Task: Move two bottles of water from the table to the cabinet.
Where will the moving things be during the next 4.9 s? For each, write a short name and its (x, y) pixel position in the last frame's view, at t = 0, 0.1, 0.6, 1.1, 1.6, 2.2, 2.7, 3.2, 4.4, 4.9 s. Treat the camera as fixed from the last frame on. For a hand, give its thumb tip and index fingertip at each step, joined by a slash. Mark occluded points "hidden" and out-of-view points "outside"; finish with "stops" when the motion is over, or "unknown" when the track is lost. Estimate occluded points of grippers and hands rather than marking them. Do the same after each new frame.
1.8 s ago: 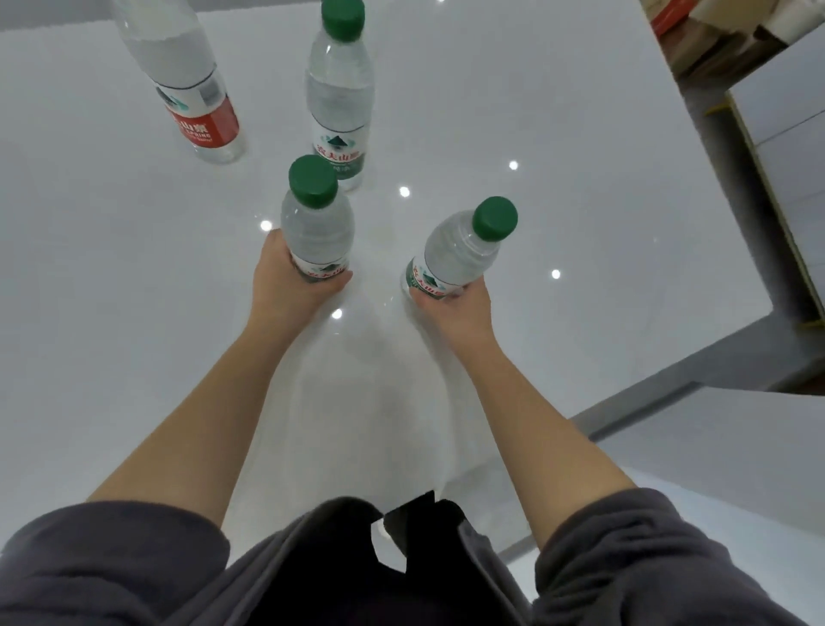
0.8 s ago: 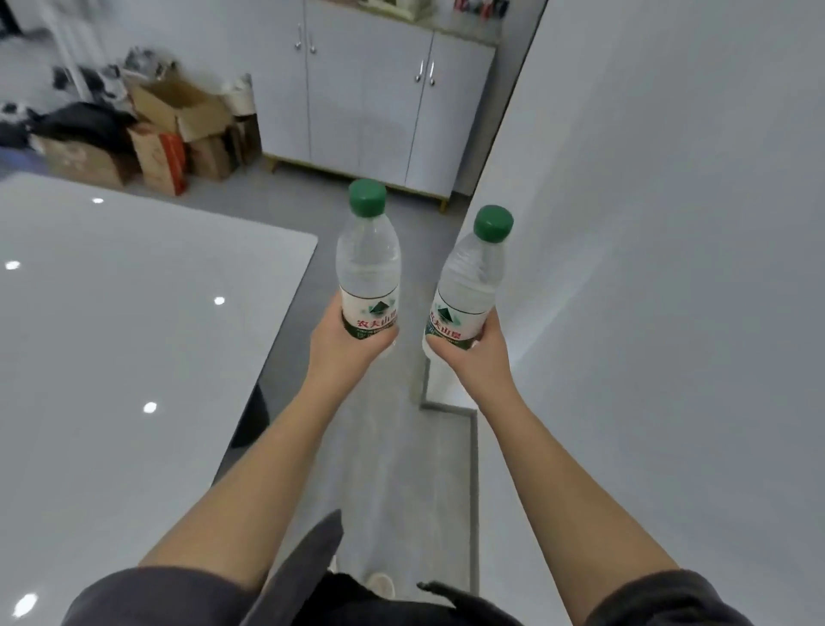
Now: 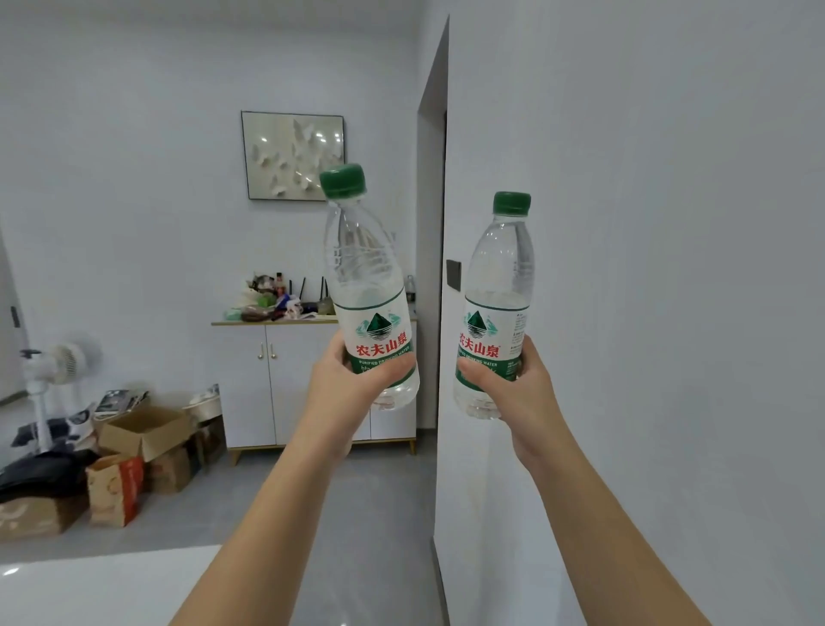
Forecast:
green-capped water bottle: (370, 294) (372, 293) (348, 293) (343, 289) (343, 271) (342, 268) (355, 281) (371, 279) (395, 307) (400, 316)
green-capped water bottle: (496, 307) (496, 302) (463, 292) (417, 290) (411, 257) (391, 257) (388, 264) (398, 267) (409, 285) (410, 292)
left hand: (410, 362)/(390, 329) (410, 361)/(389, 327) (373, 349)/(354, 318) (365, 319)/(349, 300) (373, 287)/(361, 274) (356, 278)/(348, 268) (360, 283)/(354, 276) (377, 281)/(371, 275) (398, 298)/(393, 295) (402, 305)/(398, 301)
right hand: (460, 363)/(486, 327) (461, 358)/(486, 322) (431, 348)/(451, 314) (394, 333)/(418, 303) (395, 286)/(415, 268) (379, 278)/(394, 264) (378, 283)/(392, 271) (389, 283)/(400, 273) (404, 298)/(412, 293) (408, 307)/(414, 301)

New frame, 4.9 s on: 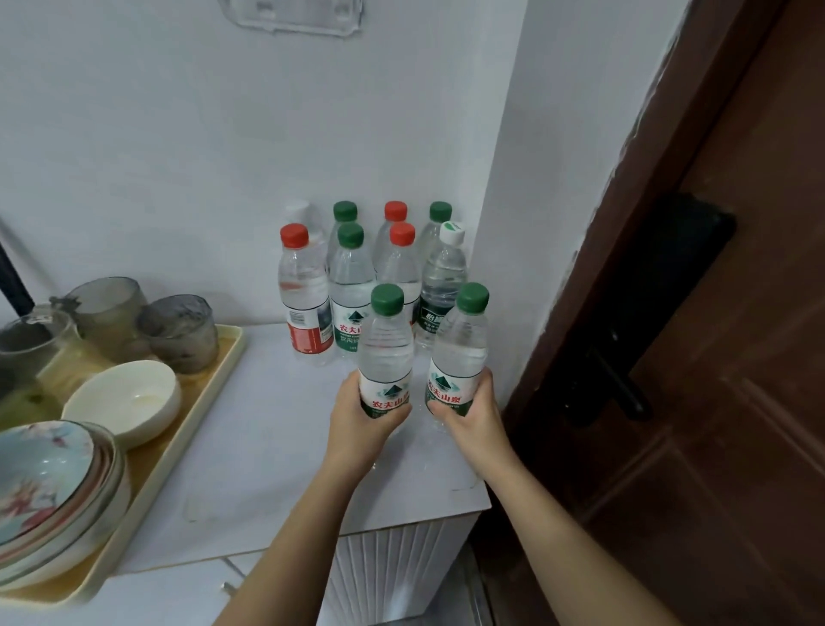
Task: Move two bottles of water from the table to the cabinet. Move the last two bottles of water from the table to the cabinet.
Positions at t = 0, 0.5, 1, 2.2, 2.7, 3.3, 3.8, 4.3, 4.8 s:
green-capped water bottle: (385, 355) (395, 329) (398, 322) (397, 321) (397, 321) hidden hidden hidden hidden
green-capped water bottle: (458, 355) (454, 324) (453, 313) (459, 322) hidden hidden hidden hidden hidden
left hand: (408, 409)/(384, 374) (416, 382)/(395, 352) (419, 371)/(399, 340) (380, 496)/(302, 471) outside unknown
right hand: (432, 406)/(460, 370) (433, 378)/(450, 344) (430, 368)/(445, 340) (393, 472)/(399, 403) outside outside unknown

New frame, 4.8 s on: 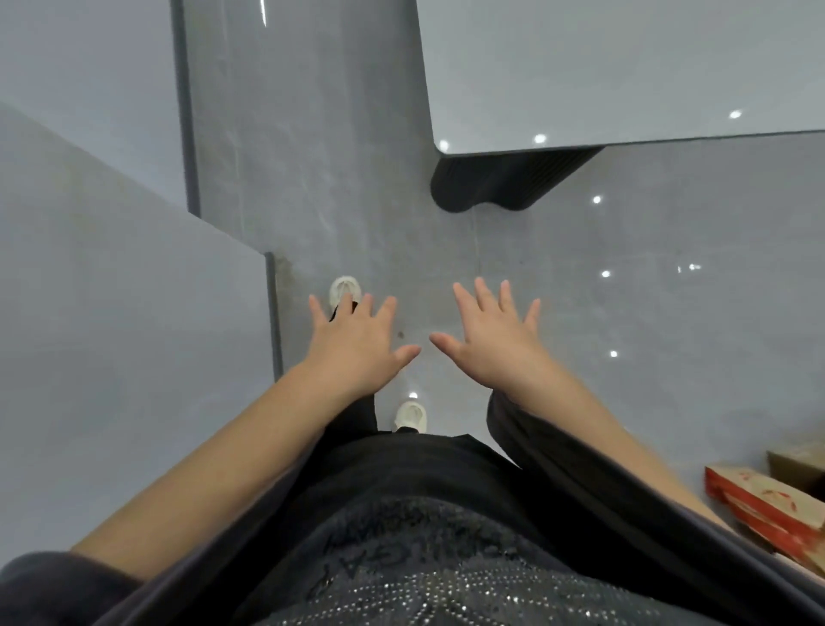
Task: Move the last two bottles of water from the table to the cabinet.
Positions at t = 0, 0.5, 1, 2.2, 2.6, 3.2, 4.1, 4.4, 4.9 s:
left hand: (417, 338)/(390, 289) (351, 89)/(334, 44) outside outside outside outside outside outside outside
right hand: (433, 328)/(461, 279) (370, 88)/(408, 53) outside outside outside outside outside outside outside

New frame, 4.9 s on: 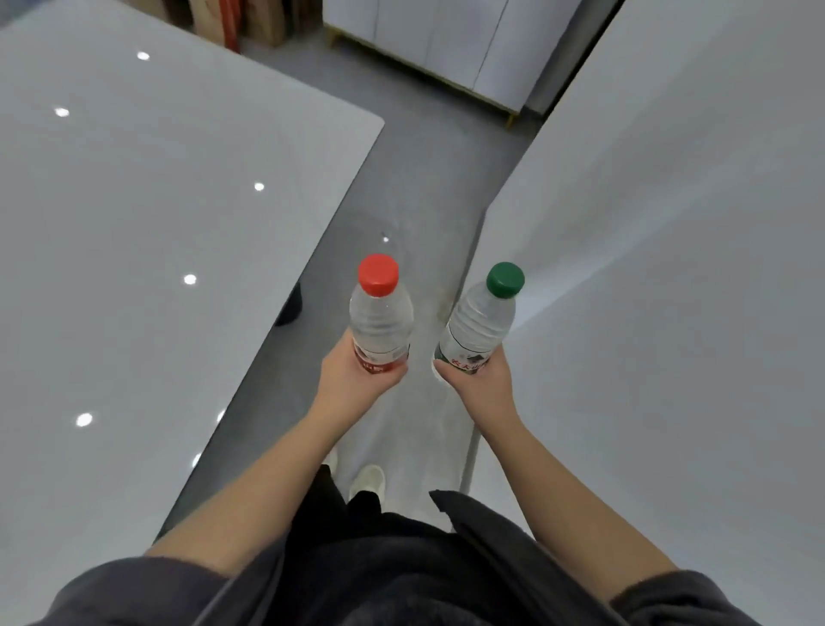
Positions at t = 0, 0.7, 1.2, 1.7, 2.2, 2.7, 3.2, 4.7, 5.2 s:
red-capped water bottle: (382, 323) outside outside outside outside outside outside outside outside
green-capped water bottle: (476, 325) outside outside outside outside outside outside outside outside
left hand: (409, 368)/(387, 347) outside outside outside outside outside outside outside outside
right hand: (435, 366)/(459, 338) (703, 28)/outside outside outside outside outside outside outside outside

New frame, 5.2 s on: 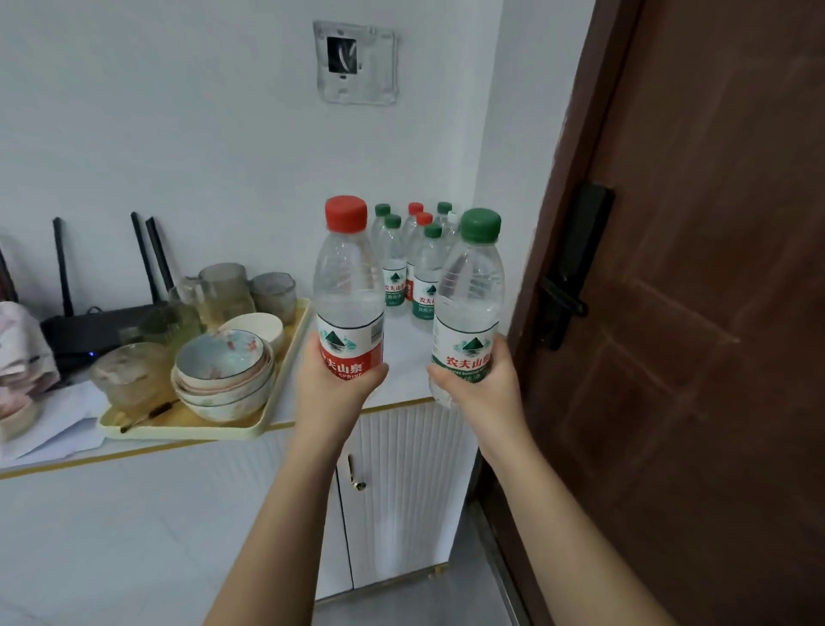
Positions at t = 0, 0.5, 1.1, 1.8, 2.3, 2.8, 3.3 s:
red-capped water bottle: (349, 301) (368, 305) (367, 312) (363, 281) (364, 279) (362, 278) (364, 268)
green-capped water bottle: (467, 310) (435, 307) (418, 307) (397, 280) (397, 278) (395, 277) (396, 269)
left hand: (388, 369)/(351, 329) (393, 350)/(366, 329) (390, 353)/(365, 334) (380, 321)/(359, 303) (399, 313)/(346, 288) (402, 313)/(354, 284) (378, 260)/(328, 244)
right hand: (426, 370)/(463, 327) (413, 344)/(432, 317) (402, 350)/(419, 316) (396, 321)/(410, 324) (427, 323)/(478, 299) (414, 316)/(467, 292) (426, 280)/(478, 249)

